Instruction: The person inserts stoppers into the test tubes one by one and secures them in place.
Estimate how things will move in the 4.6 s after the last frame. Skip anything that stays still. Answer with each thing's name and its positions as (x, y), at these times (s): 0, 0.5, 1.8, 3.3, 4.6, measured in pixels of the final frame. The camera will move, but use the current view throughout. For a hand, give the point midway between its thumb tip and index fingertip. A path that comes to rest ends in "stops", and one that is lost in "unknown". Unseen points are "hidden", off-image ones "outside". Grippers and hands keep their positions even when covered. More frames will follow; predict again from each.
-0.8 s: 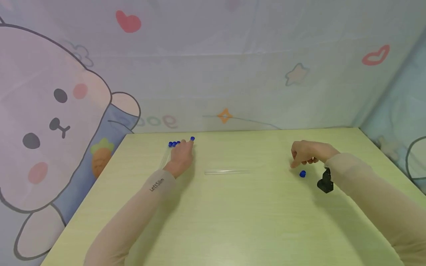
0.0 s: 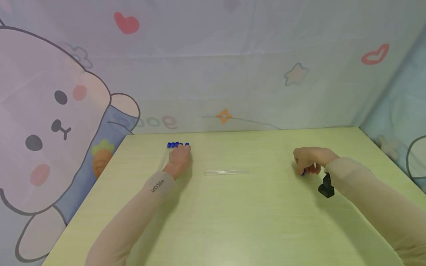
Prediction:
clear test tube: (226, 172) (226, 172) (226, 172) (227, 152) (231, 148)
blue stopper: (304, 173) (302, 171) (301, 171) (270, 136) (252, 141)
left hand: (186, 153) (186, 154) (226, 164) (228, 151) (229, 148)
right hand: (295, 169) (292, 167) (291, 165) (263, 138) (249, 143)

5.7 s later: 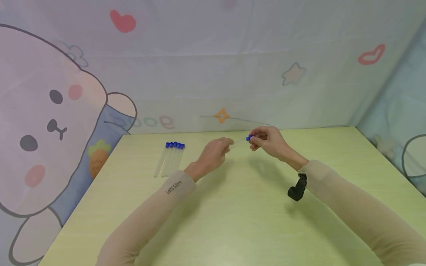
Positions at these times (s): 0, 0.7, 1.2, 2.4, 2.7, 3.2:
clear test tube: (230, 146) (230, 146) (230, 147) (230, 148) (231, 149) (207, 146)
blue stopper: (249, 138) (249, 140) (248, 141) (248, 140) (247, 139) (217, 133)
left hand: (228, 146) (229, 147) (230, 147) (234, 146) (233, 147) (210, 144)

